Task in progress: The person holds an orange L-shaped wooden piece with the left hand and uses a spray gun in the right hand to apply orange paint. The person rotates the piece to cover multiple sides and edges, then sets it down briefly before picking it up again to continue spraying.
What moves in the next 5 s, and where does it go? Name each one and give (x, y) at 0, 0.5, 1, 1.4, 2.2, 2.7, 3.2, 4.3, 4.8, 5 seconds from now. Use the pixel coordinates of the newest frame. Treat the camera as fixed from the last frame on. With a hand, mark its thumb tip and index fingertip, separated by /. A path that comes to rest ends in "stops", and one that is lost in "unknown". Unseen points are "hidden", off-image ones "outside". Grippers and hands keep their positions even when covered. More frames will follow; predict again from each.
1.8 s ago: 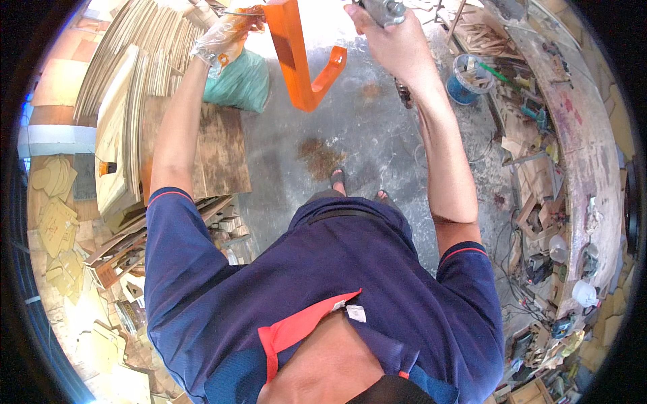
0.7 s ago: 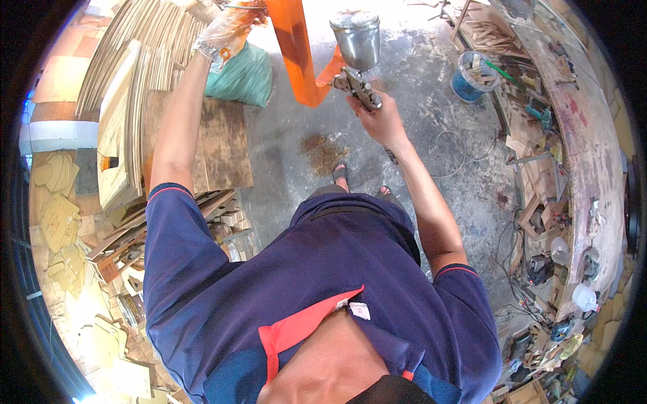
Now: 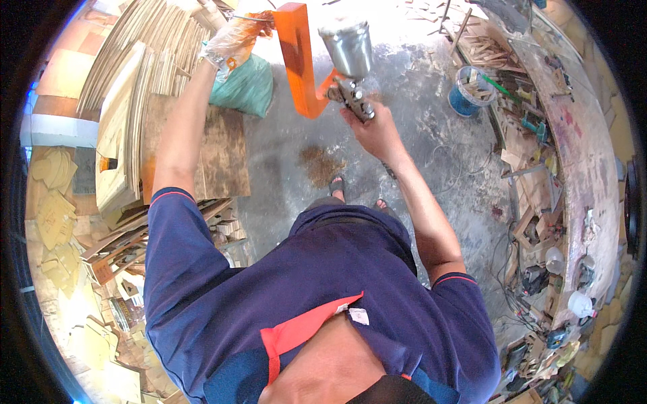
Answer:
orange L-shaped wooden piece: (300, 67) (302, 68) (301, 68) (302, 75) (302, 67) (307, 72) (306, 71) (301, 69) (314, 66) (321, 64)
metal spray gun with cup: (350, 81) (361, 11) (361, 56) (348, 109) outside outside outside outside (354, 89) (361, 96)
left hand: (261, 21)/(274, 20) (263, 23)/(276, 19) (258, 23)/(269, 19) (264, 22)/(273, 22) (272, 29)/(286, 25) (286, 31)/(295, 32) (284, 32)/(296, 30) (278, 31)/(290, 25) (282, 36)/(289, 27) (289, 40)/(286, 24)
right hand: (345, 112)/(348, 106) (342, 30)/(347, 29) (348, 85)/(350, 81) (342, 134)/(349, 129) outside outside outside outside (340, 121)/(350, 116) (349, 126)/(358, 126)

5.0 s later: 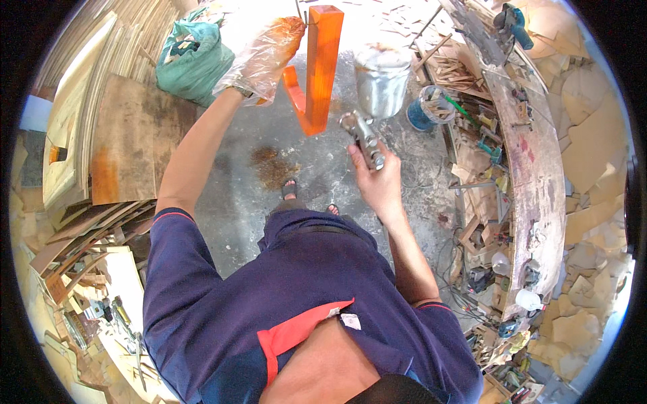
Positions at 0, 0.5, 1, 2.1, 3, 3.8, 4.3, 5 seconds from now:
metal spray gun with cup: (368, 121) (432, 42) (390, 90) (369, 102) (407, 47) (363, 119) (352, 125) (373, 61)
left hand: (294, 42)/(295, 23) (295, 37)/(300, 22) (293, 25)/(293, 21) (291, 12)/(290, 14) (298, 12)/(297, 15) (295, 10)/(293, 11) (293, 10)/(292, 11) (300, 11)/(298, 12)
right hand: (352, 149)/(358, 149) (403, 59)/(400, 73) (367, 116)/(375, 115) (354, 124)/(358, 122) (384, 37)/(397, 34) (349, 137)/(354, 140) (339, 145)/(346, 144) (354, 75)/(362, 69)

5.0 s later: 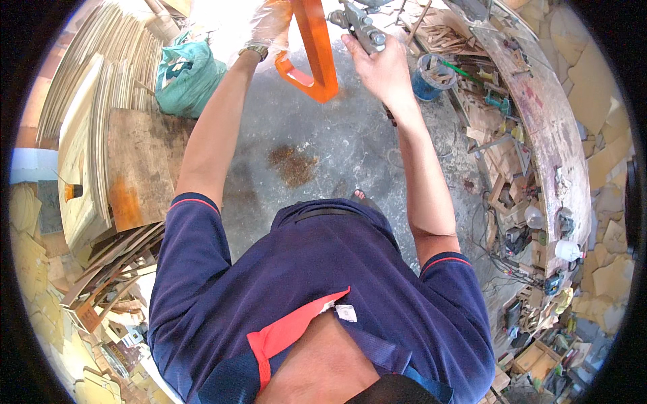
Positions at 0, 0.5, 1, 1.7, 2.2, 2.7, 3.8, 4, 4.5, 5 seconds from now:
orange L-shaped wooden piece: (318, 53) (319, 54) (320, 63) (316, 52) (321, 54) (328, 55) (318, 39) (319, 39) (317, 40) (332, 42)
metal spray gun with cup: (360, 22) (384, 16) (361, 87) (371, 70) (384, 63) (369, 117) (375, 107) (369, 112) (372, 101) (367, 104)
left hand: (281, 4)/(280, 5) (279, 4)/(278, 6) (274, 7)/(273, 8) (270, 3)/(273, 6) (275, 1)/(273, 1) outside outside outside outside outside
right hand: (345, 38)/(352, 33) (354, 15)/(361, 15) (349, 107)/(355, 106) (358, 90)/(363, 87) (367, 74)/(372, 72) (357, 130)/(361, 129) (362, 116)/(365, 118) (356, 121)/(359, 122) (361, 112)/(364, 111) (355, 120)/(362, 124)

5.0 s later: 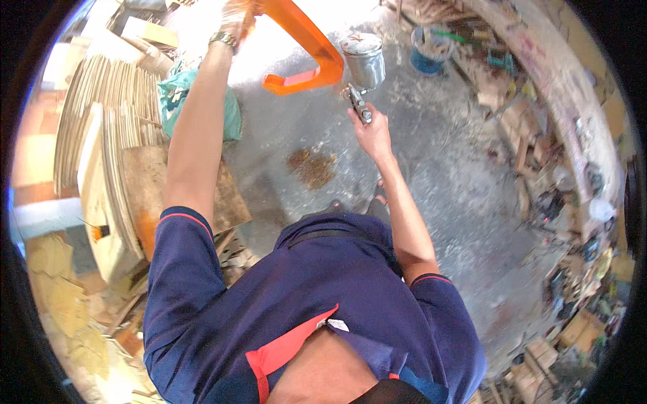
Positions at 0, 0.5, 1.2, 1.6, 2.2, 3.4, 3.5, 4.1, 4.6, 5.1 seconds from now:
orange L-shaped wooden piece: (309, 38) (311, 34) (320, 29) (327, 38) (323, 38) (316, 34) (316, 34) (312, 35) (307, 28) (314, 35)
metal spray gun with cup: (359, 91) (328, 22) (315, 15) (354, 50) (362, 71) (324, 56) (331, 63) (298, 35) (310, 47) (333, 68)
left hand: (253, 1)/outside outside outside outside outside outside outside outside outside outside
right hand: (351, 111)/(359, 113) (317, 46)/(329, 44) (308, 39)/(320, 36) (341, 73)/(356, 69) (353, 93)/(363, 93) (318, 79)/(328, 77) (325, 85)/(334, 83) (294, 61)/(305, 59) (305, 70)/(314, 66) (326, 87)/(336, 83)

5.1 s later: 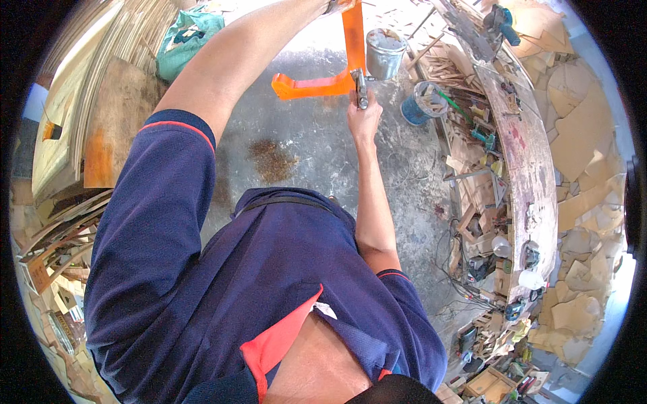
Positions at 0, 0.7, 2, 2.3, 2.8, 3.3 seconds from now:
metal spray gun with cup: (366, 79) (383, 43) (365, 101) (374, 96) (409, 45) (380, 85)
right hand: (353, 90)/(360, 92) (366, 57)/(372, 58) (351, 114)/(357, 117) (358, 110)/(364, 113) (386, 59)/(392, 61) (367, 99)/(374, 105)

